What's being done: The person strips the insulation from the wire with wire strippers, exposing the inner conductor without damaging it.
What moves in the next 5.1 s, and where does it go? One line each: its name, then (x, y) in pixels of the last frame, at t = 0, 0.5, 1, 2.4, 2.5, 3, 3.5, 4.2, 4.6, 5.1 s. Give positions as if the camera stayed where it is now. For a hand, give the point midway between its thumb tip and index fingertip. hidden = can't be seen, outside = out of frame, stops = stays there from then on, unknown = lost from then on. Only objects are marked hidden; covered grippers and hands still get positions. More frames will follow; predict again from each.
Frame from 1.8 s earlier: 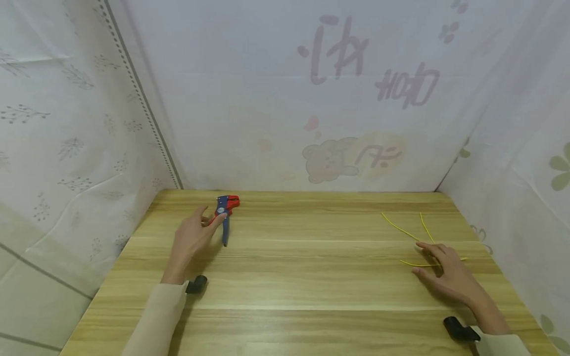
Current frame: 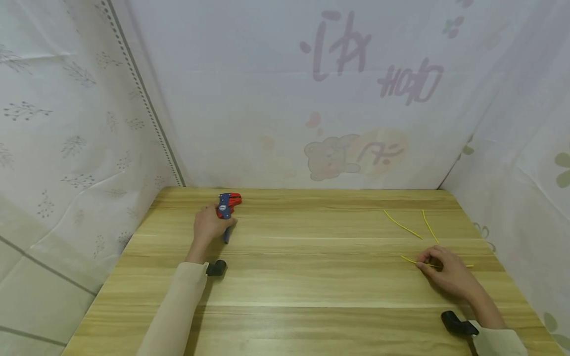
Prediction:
red and blue wire stripper: (223, 212) (223, 211) (225, 215) (229, 223) (229, 223) (228, 222) (232, 222) stops
short yellow wire: (436, 266) (432, 265) (429, 263) (420, 251) (420, 250) (417, 248) (413, 244) (406, 240) (401, 237) (398, 234)
left hand: (218, 213) (220, 213) (224, 222) (230, 224) (230, 223) (229, 220) (232, 216) (231, 213) (238, 222) (240, 220)
right hand: (414, 267) (412, 264) (411, 261) (402, 249) (401, 248) (399, 246) (395, 243) (387, 238) (383, 234) (380, 232)

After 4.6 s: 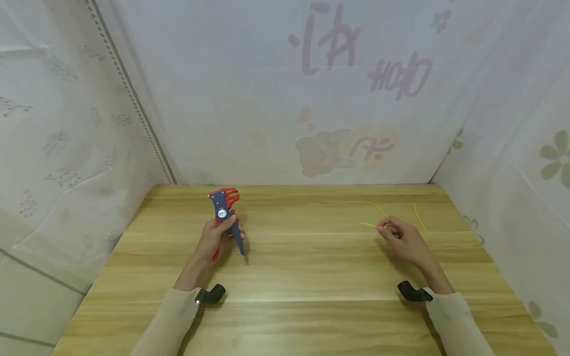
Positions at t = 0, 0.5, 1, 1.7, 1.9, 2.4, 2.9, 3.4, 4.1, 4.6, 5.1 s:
red and blue wire stripper: (224, 217) (226, 217) (230, 217) (237, 220) (240, 221) (246, 223) (254, 224) (259, 225) (268, 225) (276, 228) (285, 230)
short yellow wire: (392, 231) (389, 229) (384, 228) (375, 224) (372, 224) (365, 221) (359, 219) (350, 218) (339, 215) (335, 214) (338, 210)
left hand: (230, 219) (231, 217) (236, 219) (245, 226) (248, 227) (254, 228) (261, 230) (267, 232) (277, 234) (284, 235) (294, 238)
right hand: (374, 229) (371, 227) (365, 227) (355, 224) (352, 223) (346, 221) (340, 220) (329, 218) (319, 216) (314, 215) (319, 211)

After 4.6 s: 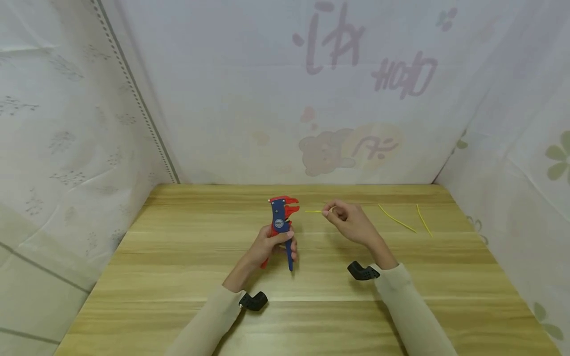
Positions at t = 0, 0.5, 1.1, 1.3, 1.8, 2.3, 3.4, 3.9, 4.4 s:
red and blue wire stripper: (279, 227) (288, 229) (289, 230) (290, 231) (290, 231) (290, 232) stops
left hand: (287, 235) (297, 238) (299, 240) (299, 240) (300, 242) (300, 243) (300, 247) stops

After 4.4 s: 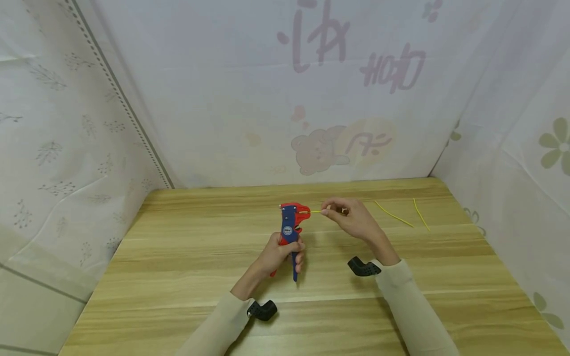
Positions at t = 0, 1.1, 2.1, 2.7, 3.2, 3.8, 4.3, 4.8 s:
short yellow wire: (338, 211) (339, 211) (343, 211) (354, 218) (360, 221) (370, 222) (380, 227) (391, 231)
right hand: (316, 213) (317, 212) (322, 212) (333, 218) (340, 221) (351, 222) (361, 227) (372, 232)

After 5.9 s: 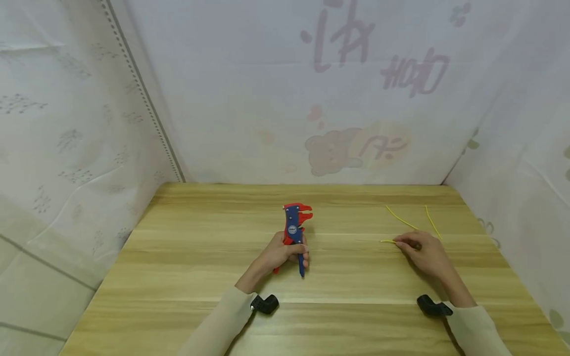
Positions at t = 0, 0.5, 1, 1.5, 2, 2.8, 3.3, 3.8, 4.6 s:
right hand: (392, 243) (396, 240) (397, 231) (396, 223) (395, 217) (392, 219) stops

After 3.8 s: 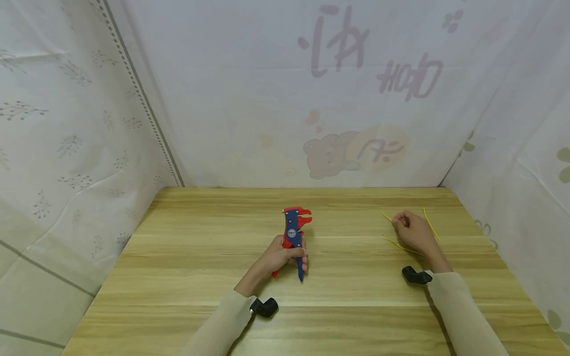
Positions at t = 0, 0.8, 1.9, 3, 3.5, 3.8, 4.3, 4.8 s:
short yellow wire: (402, 225) (399, 224) (388, 221) (381, 220) (375, 220) (373, 221) (368, 224) (364, 224)
right hand: (391, 222) (388, 221) (376, 218) (366, 219) (360, 220) (357, 221) (354, 223) (350, 224)

